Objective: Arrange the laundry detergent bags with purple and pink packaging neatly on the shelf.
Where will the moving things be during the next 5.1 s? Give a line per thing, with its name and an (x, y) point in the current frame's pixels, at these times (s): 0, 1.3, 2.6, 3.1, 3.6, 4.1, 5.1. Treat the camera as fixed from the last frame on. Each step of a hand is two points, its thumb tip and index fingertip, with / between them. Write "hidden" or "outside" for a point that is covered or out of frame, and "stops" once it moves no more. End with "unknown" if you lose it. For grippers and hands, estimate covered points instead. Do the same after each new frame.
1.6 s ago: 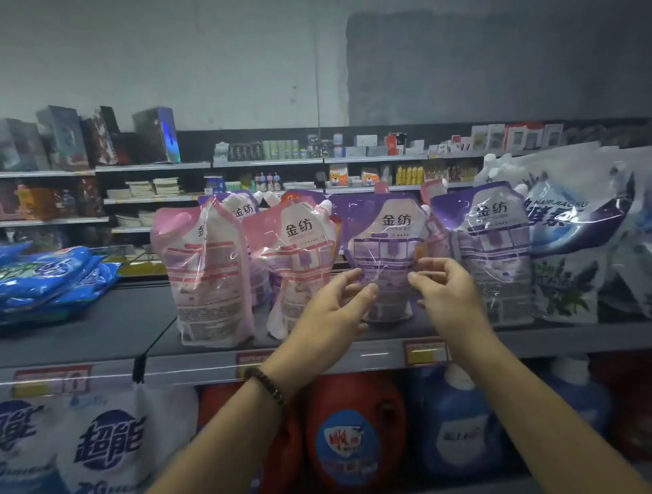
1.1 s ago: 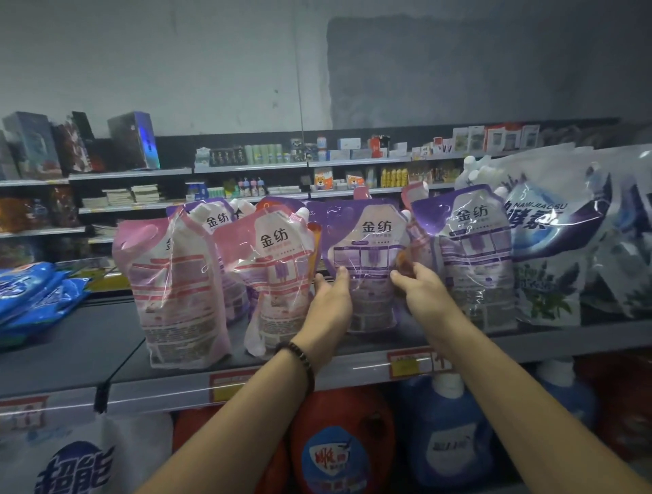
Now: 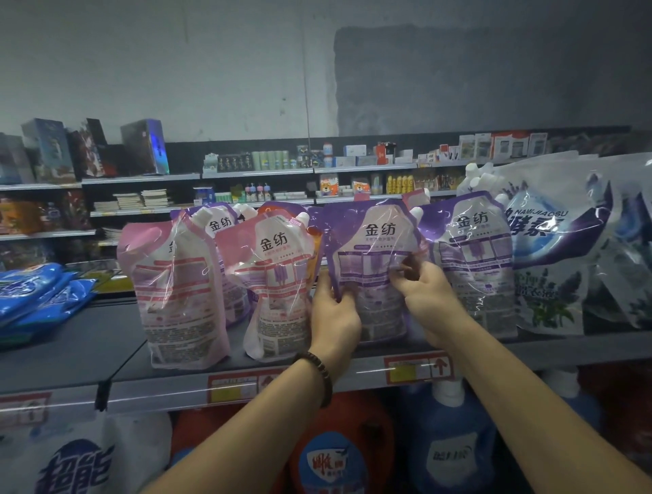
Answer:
purple 金纺 spouted pouch: (372, 270) (201, 280) (76, 292) (77, 293) (73, 300) stops
pink 金纺 spouted pouch: (177, 292) (177, 292) (177, 292) (177, 292) (177, 292) (177, 292) (147, 294)
left hand: (348, 279)/(348, 265) (145, 283)/(154, 268) (10, 299)/(17, 295) (10, 292)/(16, 299) outside (113, 304)/(116, 280) (123, 253)/(140, 252)
right hand: (390, 270)/(383, 264) (206, 280)/(208, 272) (69, 294)/(73, 281) (67, 298)/(79, 289) (79, 292)/(93, 281) (183, 285)/(188, 285) (188, 243)/(194, 244)

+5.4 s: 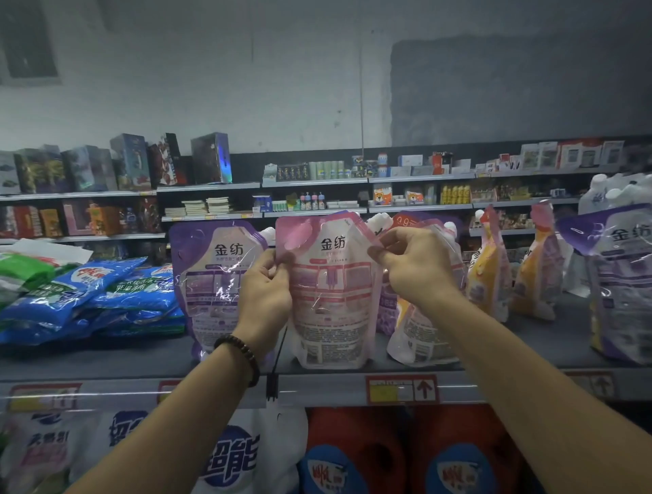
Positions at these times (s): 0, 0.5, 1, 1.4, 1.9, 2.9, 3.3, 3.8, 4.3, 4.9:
pink 金纺 spouted pouch: (332, 290) (392, 265) (518, 276) (569, 280) (578, 276) stops
purple 金纺 spouted pouch: (619, 283) (619, 283) (619, 283) (619, 283) (619, 283) (619, 283) (619, 283) (619, 283) (643, 286) outside
left hand: (288, 253)/(302, 251) (324, 215)/(335, 214) (431, 220)/(441, 225) (483, 237)/(493, 241) (499, 247)/(511, 252) (549, 273)/(499, 237) (622, 283)/(608, 264) outside/(616, 259) (619, 273)/(603, 272) (604, 264)/(613, 271)
right hand: (366, 246)/(371, 249) (417, 211)/(421, 215) (530, 213)/(532, 219) (592, 226)/(592, 231) (598, 241)/(603, 242) (604, 248)/(612, 241) outside outside outside outside

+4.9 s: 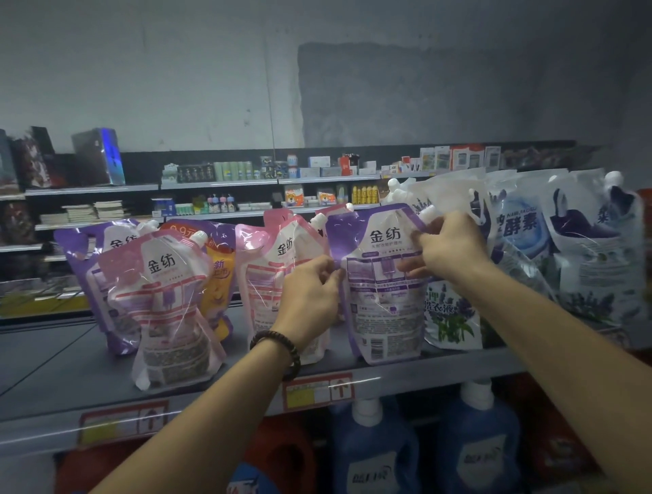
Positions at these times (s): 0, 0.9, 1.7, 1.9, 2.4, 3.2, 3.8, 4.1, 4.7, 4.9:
purple 金纺 spouted pouch: (382, 283) (284, 275) (43, 316) (29, 319) (37, 309) (56, 313) (46, 313) stops
left hand: (340, 268)/(348, 274) (223, 257)/(228, 273) outside outside outside outside (73, 297)/(69, 301) (122, 291)/(107, 291) (129, 291)/(119, 301) (129, 293)/(128, 302)
right hand: (411, 230)/(417, 239) (332, 201)/(342, 213) (81, 244)/(92, 246) (66, 258)/(85, 250) (63, 257)/(66, 249) (64, 259)/(77, 250) (117, 248)/(120, 245) (173, 249)/(196, 249) (195, 270)/(213, 256) (193, 271)/(209, 258)

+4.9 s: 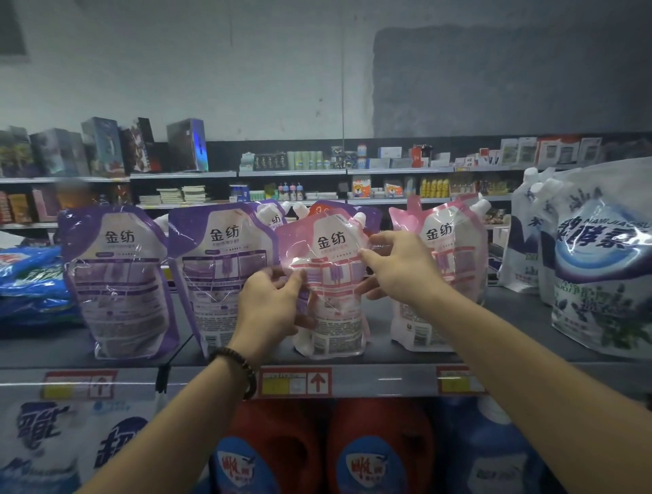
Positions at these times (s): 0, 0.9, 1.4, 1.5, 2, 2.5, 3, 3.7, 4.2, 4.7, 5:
pink 金纺 spouted pouch: (326, 283) (338, 279) (385, 264) (399, 264) (482, 266) (536, 266) (524, 271) (521, 274) (526, 274) stops
left hand: (301, 266)/(296, 275) (308, 258)/(297, 264) (347, 235)/(332, 235) (358, 229)/(345, 237) (439, 216)/(436, 236) (497, 226)/(488, 232) (487, 234)/(486, 238) (494, 235)/(491, 241) (512, 249)/(497, 231) (535, 265)/(520, 249) (575, 276)/(559, 261)
right hand: (361, 251)/(367, 239) (378, 252)/(390, 251) (422, 224)/(439, 224) (439, 222)/(455, 224) (524, 218)/(546, 224) (585, 224)/(604, 233) (571, 236)/(588, 241) (581, 242)/(580, 227) (587, 255)/(583, 234) (597, 275)/(595, 253) (640, 290)/(642, 273)

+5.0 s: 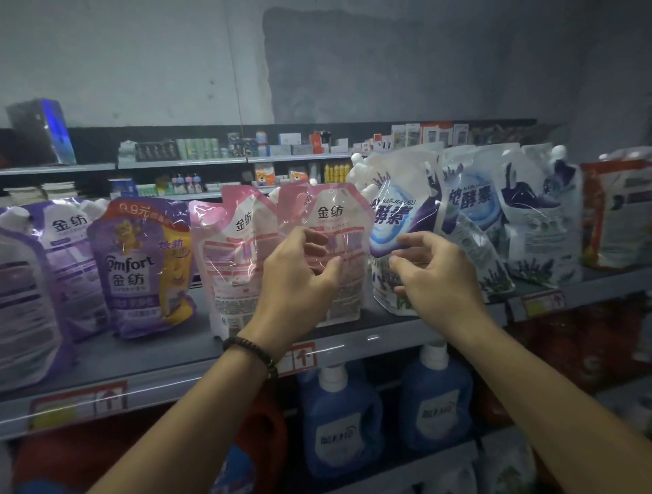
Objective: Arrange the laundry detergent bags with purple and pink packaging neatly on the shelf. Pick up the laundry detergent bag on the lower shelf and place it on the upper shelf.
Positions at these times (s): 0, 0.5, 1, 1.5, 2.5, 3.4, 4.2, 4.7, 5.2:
left hand: (337, 253)/(326, 241) (428, 251)/(413, 241) (464, 261)/(451, 252) (497, 262)/(484, 250) outside outside outside outside/(642, 296) outside/(643, 320)
right hand: (390, 260)/(392, 245) (470, 254)/(467, 241) (514, 262)/(502, 251) (545, 265)/(545, 252) outside outside outside outside outside

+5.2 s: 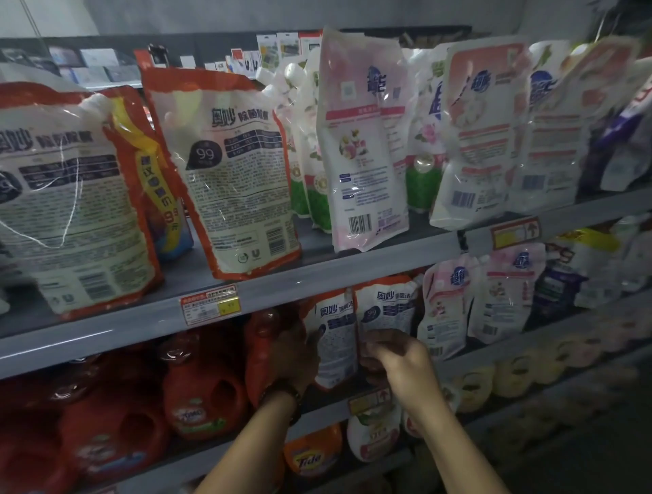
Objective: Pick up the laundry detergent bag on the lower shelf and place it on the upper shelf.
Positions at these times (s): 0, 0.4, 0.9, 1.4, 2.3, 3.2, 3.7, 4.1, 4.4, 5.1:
white 奥妙 detergent pouch with red edges: (332, 339) (330, 342) (328, 352) (335, 375) (226, 382) outside outside outside outside outside
left hand: (320, 330)/(312, 338) (314, 346)/(314, 337) (312, 335)/(320, 334) (313, 346)/(323, 347) (187, 335)/(194, 330) outside outside outside outside outside
right hand: (370, 341)/(364, 340) (376, 341)/(370, 330) (374, 344)/(368, 338) (382, 333)/(376, 329) (290, 331)/(309, 342) (61, 227)/(82, 226) outside outside outside outside

